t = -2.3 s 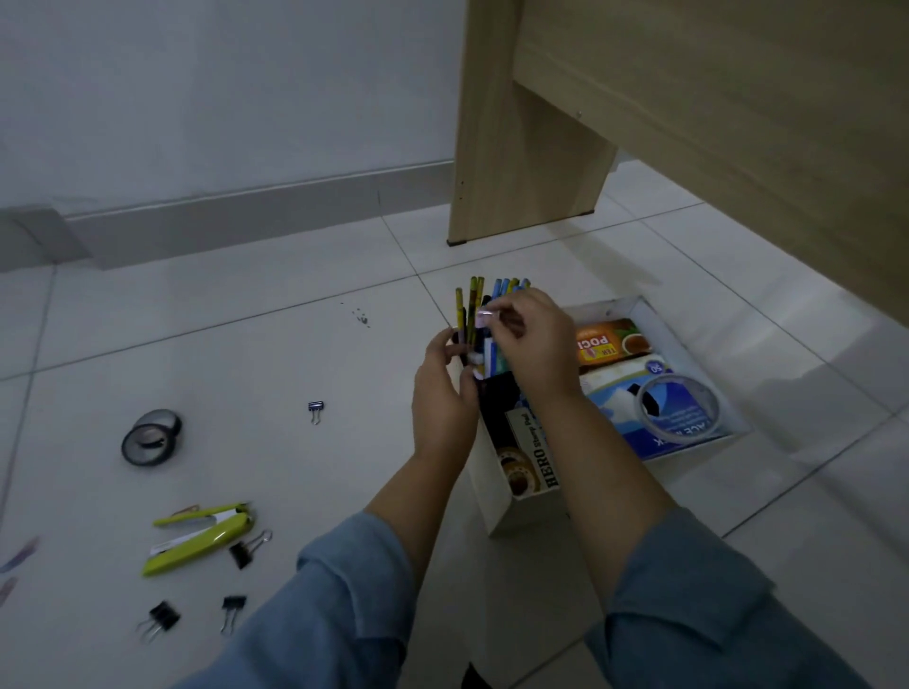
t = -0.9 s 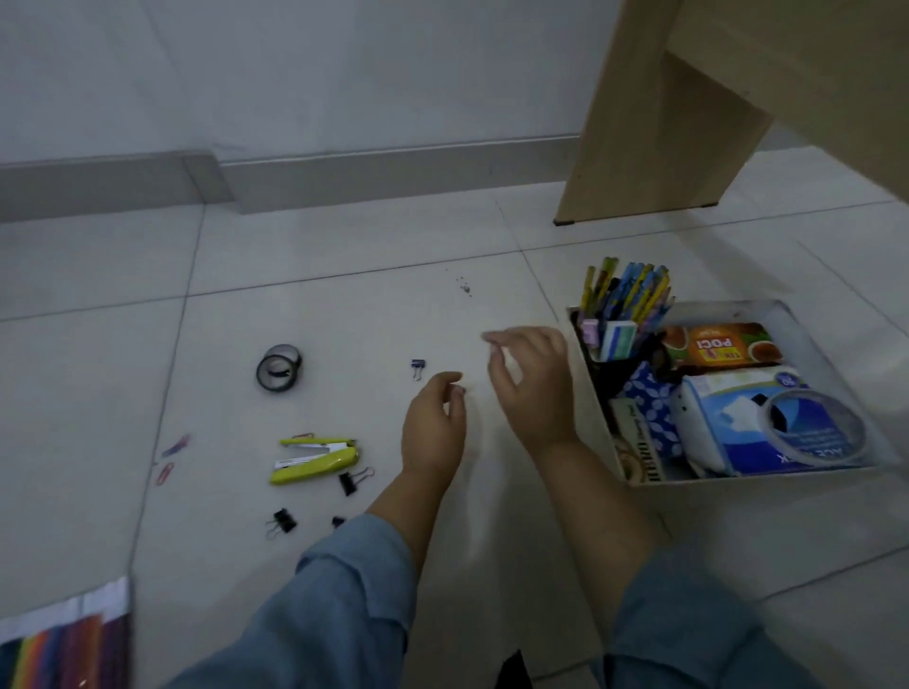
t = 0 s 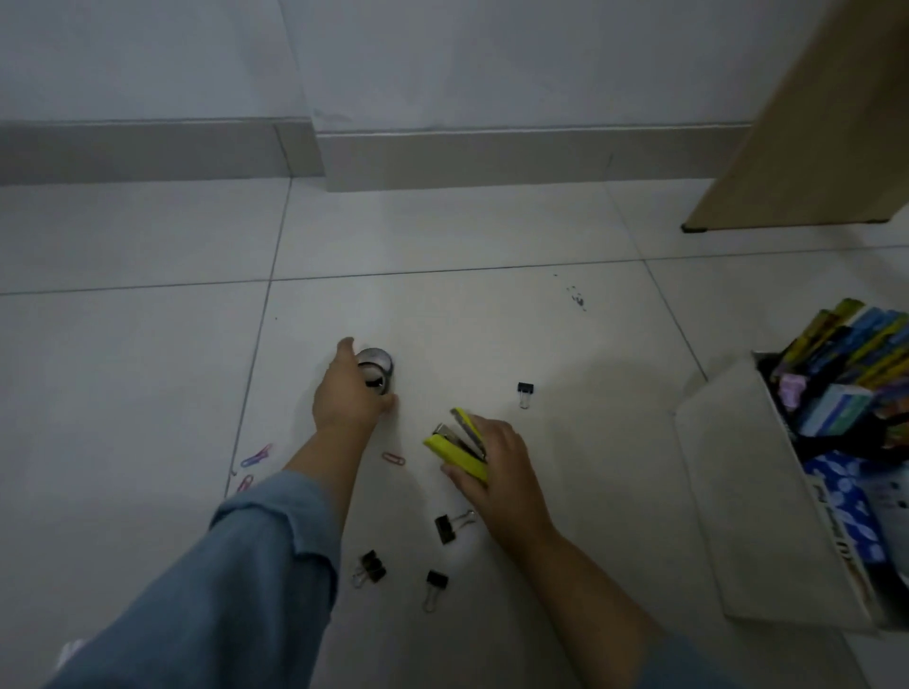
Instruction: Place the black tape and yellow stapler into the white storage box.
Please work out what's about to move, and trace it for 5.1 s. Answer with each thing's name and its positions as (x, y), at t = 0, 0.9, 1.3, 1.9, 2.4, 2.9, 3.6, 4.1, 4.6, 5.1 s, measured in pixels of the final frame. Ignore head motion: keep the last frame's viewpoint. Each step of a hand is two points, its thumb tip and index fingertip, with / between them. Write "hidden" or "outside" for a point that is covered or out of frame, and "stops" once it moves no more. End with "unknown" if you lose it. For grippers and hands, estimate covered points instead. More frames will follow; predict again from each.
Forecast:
yellow stapler: (460, 446) (625, 429) outside (875, 501) (829, 503) (841, 502) stops
black tape rolls: (372, 369) (515, 359) (806, 436) (827, 451) (813, 453) (882, 486) (880, 431) (865, 412) (863, 436) (863, 429)
left hand: (393, 395)/(347, 339) (543, 367)/(512, 324) (861, 471)/(822, 397) (884, 478)/(830, 399) (868, 479)/(830, 402) outside (806, 466)/(762, 406) stops
right hand: (445, 458)/(463, 407) (597, 432)/(631, 400) outside (857, 521)/(852, 456) (824, 520)/(826, 462) outside/(871, 463) (891, 413)/(900, 424) (861, 434)/(857, 426) (884, 442)/(883, 438) (877, 436)/(858, 412)

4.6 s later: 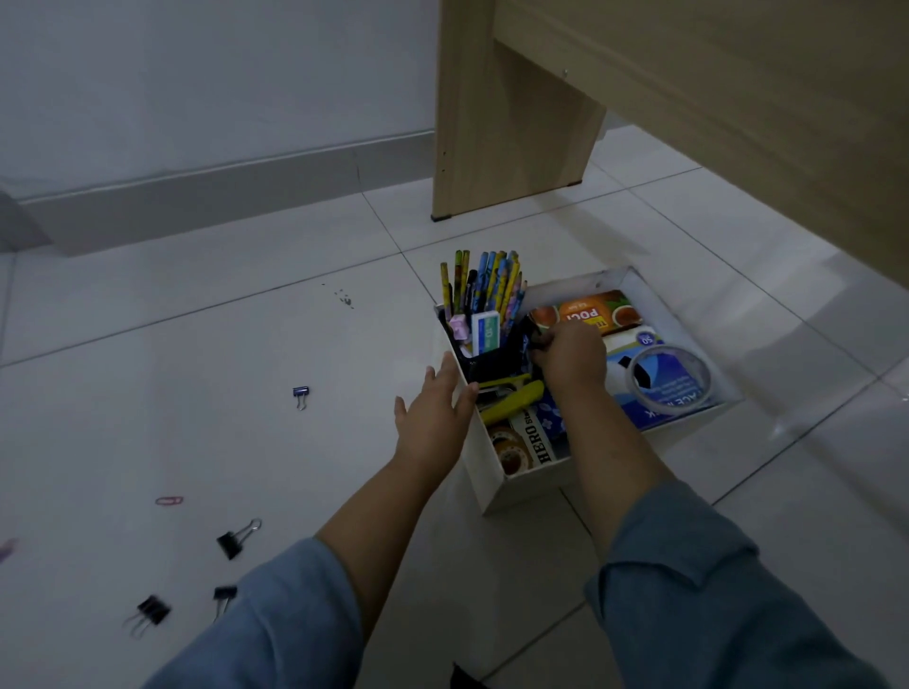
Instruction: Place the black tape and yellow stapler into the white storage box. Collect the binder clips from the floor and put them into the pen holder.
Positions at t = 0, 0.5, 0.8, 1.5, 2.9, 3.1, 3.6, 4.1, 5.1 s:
small dark binder clip: (301, 393) (301, 393) (301, 393) (301, 393) (301, 393) (301, 391) (310, 367) hidden hidden
black binder clip: (232, 543) (232, 543) (232, 543) (232, 543) (322, 435) (339, 431) (359, 389) hidden hidden
black binder clip: (153, 611) (153, 611) (153, 611) hidden (267, 400) (291, 398) (295, 371) hidden hidden
black binder clip: (224, 594) (224, 594) (224, 594) (224, 594) (335, 447) (352, 445) (369, 405) hidden hidden
left hand: (471, 380)/(449, 346) (472, 380)/(449, 345) (467, 380)/(449, 352) (165, 581)/(156, 552) (277, 401)/(271, 376) (294, 400)/(295, 365) (330, 363)/(320, 361) (526, 349)/(519, 337) (469, 383)/(455, 367)
right hand: (543, 345)/(548, 343) (537, 342)/(529, 329) (547, 315)/(546, 315) (247, 527)/(203, 516) (322, 417)/(314, 413) (343, 414)/(334, 408) (365, 368)/(356, 352) (507, 347)/(485, 334) (486, 372)/(485, 376)

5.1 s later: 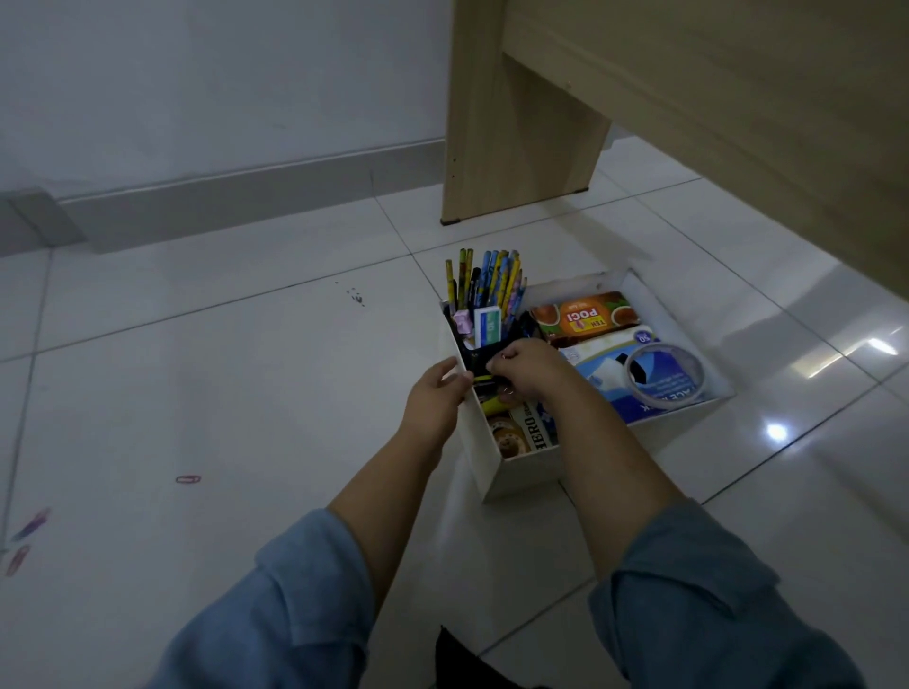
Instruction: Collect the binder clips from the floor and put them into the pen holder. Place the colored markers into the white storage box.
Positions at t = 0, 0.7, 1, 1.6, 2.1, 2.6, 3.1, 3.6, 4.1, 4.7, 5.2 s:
pack of colored markers: outside outside outside outside outside (205, 535) (526, 351) (625, 321) (607, 325) (614, 330) (592, 325)
left hand: (469, 373)/(457, 359) (470, 372)/(456, 357) (436, 377)/(441, 371) outside outside (115, 464)/(127, 466) (368, 329)/(382, 335) (478, 399)/(457, 365) (479, 401)/(461, 366) (479, 401)/(463, 365) (481, 402)/(458, 360)
right hand: (486, 363)/(485, 368) (501, 378)/(497, 379) (483, 327)/(482, 342) (108, 584)/(111, 592) outside (133, 541)/(140, 516) (539, 323)/(547, 351) (637, 338)/(637, 333) (634, 342)/(684, 339) (623, 343)/(642, 348) (585, 357)/(640, 330)

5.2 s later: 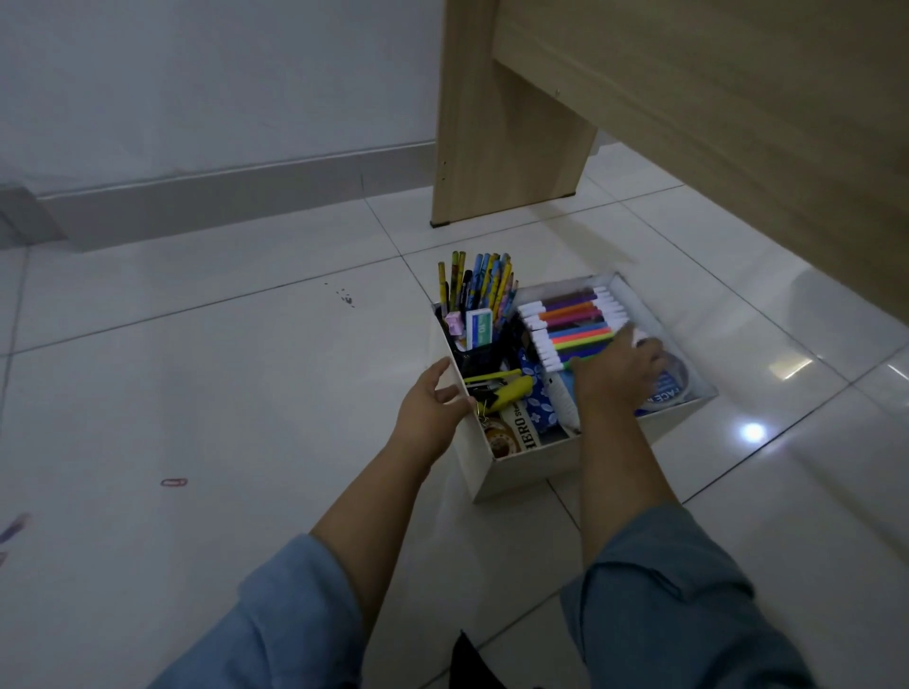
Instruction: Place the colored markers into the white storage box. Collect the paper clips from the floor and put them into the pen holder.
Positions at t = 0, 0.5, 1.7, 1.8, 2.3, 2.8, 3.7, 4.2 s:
red paper clip: (173, 482) (173, 482) (173, 482) (173, 482) (173, 482) (173, 491) (288, 389) (367, 318)
red paper clip: outside outside outside outside outside outside (49, 526) (310, 350)
blue and pink paper clips: (13, 528) (13, 528) (13, 528) (13, 528) (13, 528) (13, 528) (190, 417) (295, 351)
left hand: (473, 402)/(450, 361) (471, 401)/(450, 357) (459, 396)/(446, 370) (424, 394)/(422, 377) (84, 529)/(83, 519) outside (34, 524)/(33, 534) (313, 355)/(311, 348)
right hand: (574, 358)/(626, 332) (539, 360)/(589, 325) (597, 350)/(604, 338) (558, 333)/(553, 320) (185, 491)/(178, 458) (179, 491)/(177, 491) (194, 514)/(182, 520) (367, 317)/(365, 300)

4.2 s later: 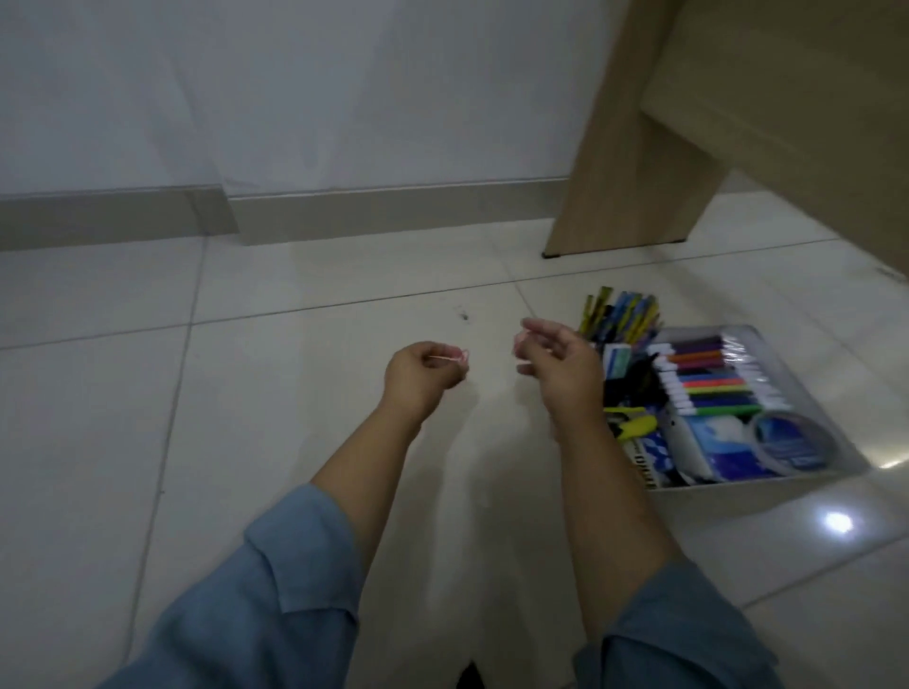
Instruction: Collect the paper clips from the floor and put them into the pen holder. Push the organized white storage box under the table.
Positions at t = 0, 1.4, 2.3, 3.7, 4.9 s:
small pink glue stick: (584, 354) (584, 354) (403, 319) (418, 263) (417, 175)
yellow stapler: (632, 423) (632, 423) (446, 385) (462, 313) (446, 218)
pack of colored markers: (710, 376) (710, 376) (527, 332) (511, 271) (498, 196)
white storage box: (710, 419) (661, 434) (496, 385) (470, 330) (475, 244)
left hand: (465, 364)/(461, 357) (595, 388)/(573, 364) (388, 356)/(394, 357) (482, 334)/(413, 311) (459, 221)/(409, 200)
right hand: (522, 337)/(522, 322) (680, 383)/(678, 381) (487, 392)/(480, 391) (525, 318)/(537, 280) (488, 215)/(504, 194)

